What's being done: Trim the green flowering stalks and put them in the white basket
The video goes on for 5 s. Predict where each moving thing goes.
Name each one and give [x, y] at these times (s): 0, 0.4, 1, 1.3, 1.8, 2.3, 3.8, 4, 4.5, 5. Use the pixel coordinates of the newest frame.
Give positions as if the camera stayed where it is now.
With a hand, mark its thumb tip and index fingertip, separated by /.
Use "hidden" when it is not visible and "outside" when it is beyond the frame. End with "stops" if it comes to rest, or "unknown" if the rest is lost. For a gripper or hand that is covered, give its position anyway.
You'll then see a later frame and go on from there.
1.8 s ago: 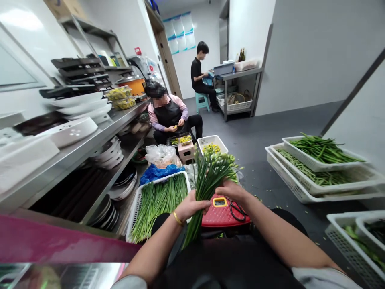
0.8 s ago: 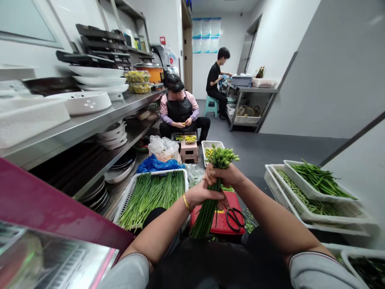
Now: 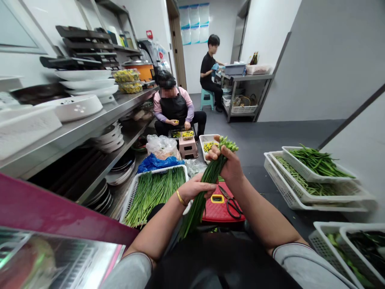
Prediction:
bunch of green flowering stalks: [206, 185] [212, 184] [194, 203] [204, 206] [208, 205] [227, 215] [237, 229] [237, 232] [228, 220] [216, 220]
black-handled scissors: [230, 203] [230, 203] [232, 200] [233, 202] [262, 233] [265, 231] [280, 254] [275, 242] [284, 247] [267, 234]
left hand: [218, 189]/[215, 186] [224, 187]/[217, 184] [203, 209]/[198, 206] [212, 212]/[212, 213] [217, 213]/[213, 215] [237, 226]/[235, 226] [248, 246]/[237, 242] [248, 251]/[238, 246] [241, 231]/[236, 231] [230, 232]/[218, 226]
right hand: [221, 146]/[213, 138] [237, 147]/[231, 136] [236, 208]/[236, 203] [236, 209]/[237, 210] [257, 238]/[265, 245] [261, 232]/[261, 236] [272, 258]/[274, 266] [269, 249]/[271, 255] [275, 250]/[276, 261] [258, 239]/[260, 242]

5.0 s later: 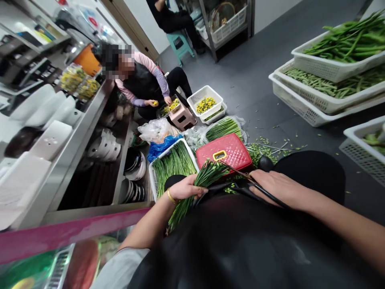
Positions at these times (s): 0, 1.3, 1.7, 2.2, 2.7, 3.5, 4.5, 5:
bunch of green flowering stalks: [196, 187] [190, 183] [192, 177] [195, 177] [197, 178] [199, 178] [201, 178] [202, 178]
black-handled scissors: [251, 181] hidden [211, 156] stops
left hand: [209, 193]/[201, 191] [197, 178]/[208, 179] [204, 177]/[199, 183] [206, 177]/[200, 184] [205, 177]/[202, 184] [208, 177]/[207, 182] [207, 177]/[205, 189] [208, 178]/[207, 188]
right hand: [248, 185]/[252, 186] [205, 161]/[206, 162] [208, 154]/[212, 158] [205, 160]/[210, 157] [213, 157]/[217, 162] [212, 159]/[214, 162] [207, 161]/[212, 163] [207, 159]/[213, 162]

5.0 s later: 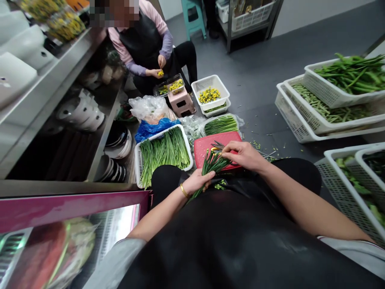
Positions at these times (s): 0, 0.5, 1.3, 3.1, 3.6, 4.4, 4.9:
bunch of green flowering stalks: [209, 169] [211, 173] [212, 172] [178, 167] [173, 136] [156, 113] [157, 152]
left hand: [217, 171]/[210, 181] [220, 175]/[211, 183] [220, 177]/[213, 182] [193, 148]/[200, 153] [163, 98]/[164, 104] [165, 120]/[163, 119] [160, 149]/[158, 149]
right hand: [222, 152]/[224, 155] [213, 159]/[213, 158] [225, 160]/[222, 157] unknown

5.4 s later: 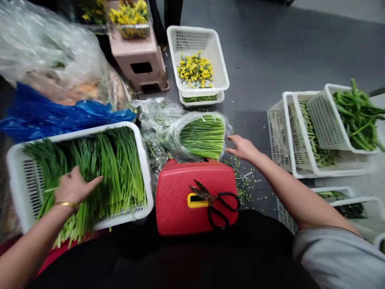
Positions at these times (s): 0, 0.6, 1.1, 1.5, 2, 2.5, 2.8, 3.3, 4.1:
bunch of green flowering stalks: hidden hidden hidden [199, 142] [204, 139] [213, 134] [214, 133] [203, 133] [208, 131]
right hand: [224, 151]/[224, 139] [210, 152]/[206, 139] [209, 149]/[205, 141] [209, 144]/[207, 143] [216, 141]/[213, 140] [233, 141]/[228, 137] [232, 144]/[227, 140] [224, 146]/[218, 144] [223, 146]/[217, 141]

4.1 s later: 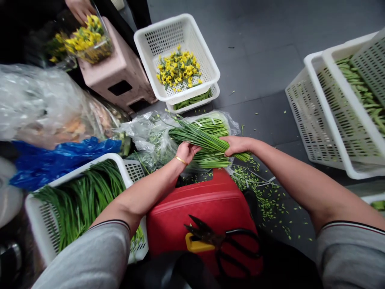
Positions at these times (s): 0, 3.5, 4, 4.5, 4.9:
bunch of green flowering stalks: [203, 140] outside hidden hidden hidden
right hand: [226, 156]/[218, 150] outside outside unknown

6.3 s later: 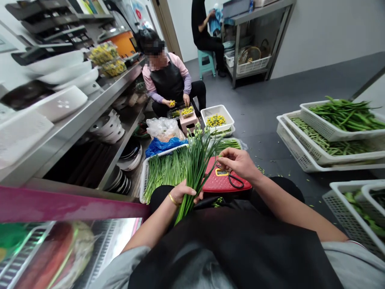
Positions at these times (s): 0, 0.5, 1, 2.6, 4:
bunch of green flowering stalks: [195, 174] [198, 172] [201, 173] [208, 155] [197, 183]
left hand: [195, 194]/[201, 194] [200, 196]/[200, 192] [204, 199]/[204, 193] unknown
right hand: [216, 159]/[221, 160] [228, 142]/[232, 136] [227, 144]/[232, 147] [198, 160]/[198, 154] [247, 147]/[240, 137]

